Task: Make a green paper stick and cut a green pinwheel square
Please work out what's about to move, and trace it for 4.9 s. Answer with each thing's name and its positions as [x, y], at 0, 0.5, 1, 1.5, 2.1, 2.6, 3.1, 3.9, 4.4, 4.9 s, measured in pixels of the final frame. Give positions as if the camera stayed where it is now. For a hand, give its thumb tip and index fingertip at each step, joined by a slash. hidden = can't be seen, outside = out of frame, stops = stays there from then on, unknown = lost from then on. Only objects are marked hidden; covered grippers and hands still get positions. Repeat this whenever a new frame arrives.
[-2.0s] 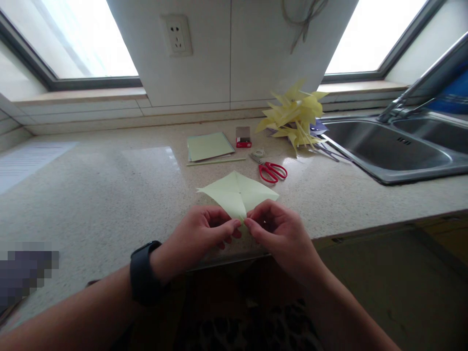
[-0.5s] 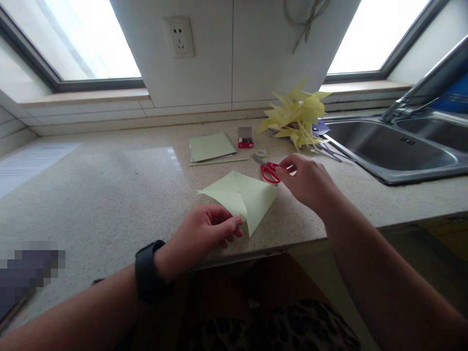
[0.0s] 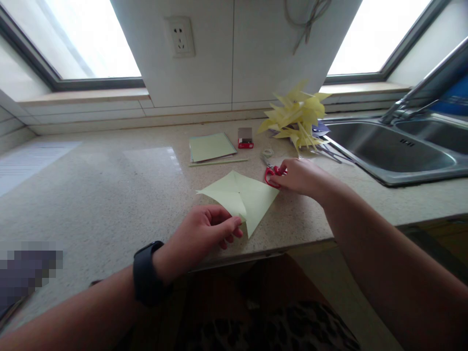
light green paper square with diagonal cuts: [241, 195] [253, 196] [247, 198] [245, 197] [244, 197] [243, 197] [242, 196] stops
red-handled scissors: [271, 172] [299, 174] [298, 202] [266, 208] [267, 212] [275, 253] [273, 253] [270, 252] stops
right hand: [268, 177]/[282, 182] [300, 184]/[301, 189] [280, 212]/[283, 217] [245, 226]/[260, 216] [251, 224]/[263, 226] [271, 268]/[284, 274] [271, 268]/[286, 272] [269, 270]/[285, 272] [270, 267]/[287, 273] [262, 274]/[280, 275]

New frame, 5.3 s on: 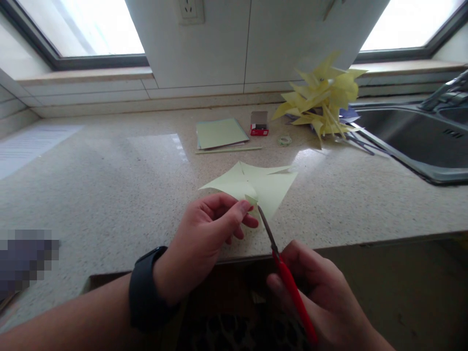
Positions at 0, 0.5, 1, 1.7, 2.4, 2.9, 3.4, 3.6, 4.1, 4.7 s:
light green paper square with diagonal cuts: [251, 183] [250, 183] [249, 182] [248, 180] [252, 188] [257, 192] [260, 194] [259, 194] [266, 200] [271, 206]
red-handled scissors: [281, 265] [274, 265] [272, 263] [269, 261] [329, 286] [320, 262] [318, 259] [317, 258] [318, 261] [320, 265]
left hand: [253, 202]/[251, 219] [251, 201]/[250, 217] [251, 201]/[249, 218] [250, 200]/[248, 218] [253, 208]/[248, 224] [254, 210]/[247, 229] [256, 213]/[251, 231] [257, 213]/[252, 230] [257, 216]/[252, 234] [257, 221]/[250, 237]
right hand: [265, 275]/[285, 287] [258, 271]/[277, 285] [255, 268]/[274, 284] [253, 269]/[271, 284] [330, 311]/[318, 298] [322, 273]/[329, 284] [319, 276]/[326, 284] [317, 276]/[325, 283] [320, 274]/[324, 282] [325, 282]/[327, 282]

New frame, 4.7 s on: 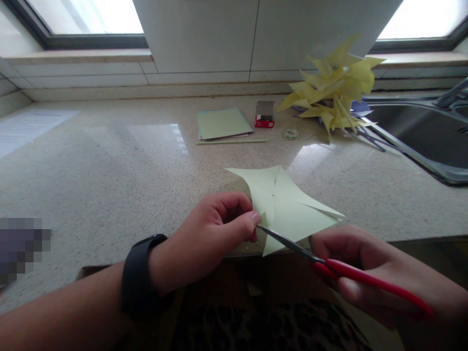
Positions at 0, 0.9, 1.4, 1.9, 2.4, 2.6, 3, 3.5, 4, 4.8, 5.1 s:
light green paper square with diagonal cuts: [278, 201] [279, 198] [274, 190] [273, 187] [273, 188] [278, 193] [282, 197] [277, 197] [280, 188] [288, 189] [287, 199]
red-handled scissors: [328, 265] [321, 231] [317, 212] [310, 209] [309, 207] [344, 206] [374, 226] [333, 244] [304, 226] [353, 237] [357, 208]
left hand: [262, 217]/[254, 233] [261, 212]/[259, 230] [268, 224]/[261, 229] [270, 226]/[267, 226] [269, 230]/[264, 223] [258, 219]/[261, 213] [251, 199]/[249, 193] [237, 181]/[240, 176] [267, 199]/[258, 187] [278, 232]/[278, 219] [273, 237]/[273, 225]

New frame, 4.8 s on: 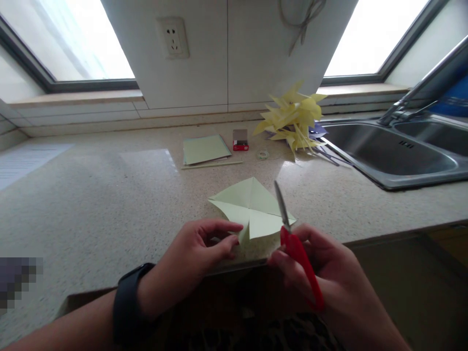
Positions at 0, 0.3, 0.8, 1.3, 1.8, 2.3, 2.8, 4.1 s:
light green paper square with diagonal cuts: [250, 206] [251, 214] [250, 213] [246, 211] [245, 210] [245, 210] [243, 209] [231, 205]
red-handled scissors: [290, 241] [291, 218] [270, 232] [263, 225] [262, 224] [263, 222] [259, 220] [252, 214]
left hand: [241, 243]/[244, 232] [239, 248]/[241, 237] [244, 245]/[245, 243] [244, 248]/[243, 245] [241, 240]/[226, 214] [241, 232]/[236, 243] [243, 240]/[235, 251] [240, 234]/[233, 245]
right hand: [272, 253]/[282, 256] [272, 229]/[279, 234] [252, 244]/[263, 247] [242, 246]/[253, 239] [240, 247]/[253, 238] [241, 244]/[254, 238] [241, 240]/[253, 237] [233, 234]/[249, 224]

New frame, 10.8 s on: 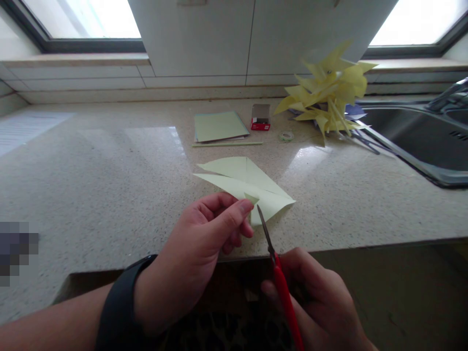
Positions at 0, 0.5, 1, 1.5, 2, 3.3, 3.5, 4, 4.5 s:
light green paper square with diagonal cuts: [246, 184] [245, 183] [241, 183] [235, 183] [234, 184] [253, 186] [259, 189] [265, 191] [267, 195]
red-handled scissors: [276, 267] [274, 267] [272, 266] [269, 266] [275, 267] [326, 211] [344, 196] [315, 215] [307, 235]
left hand: [255, 200]/[249, 220] [253, 200]/[247, 218] [253, 201]/[247, 218] [252, 199]/[247, 219] [251, 200]/[244, 222] [263, 220]/[258, 234] [265, 227]/[262, 240] [250, 208]/[245, 218] [250, 196]/[259, 192]
right hand: [263, 283]/[278, 294] [260, 281]/[277, 293] [259, 279]/[273, 291] [255, 279]/[269, 293] [262, 281]/[274, 295] [305, 221]/[312, 234] [313, 209]/[322, 215] [310, 226]/[320, 230] [302, 248]/[305, 254]

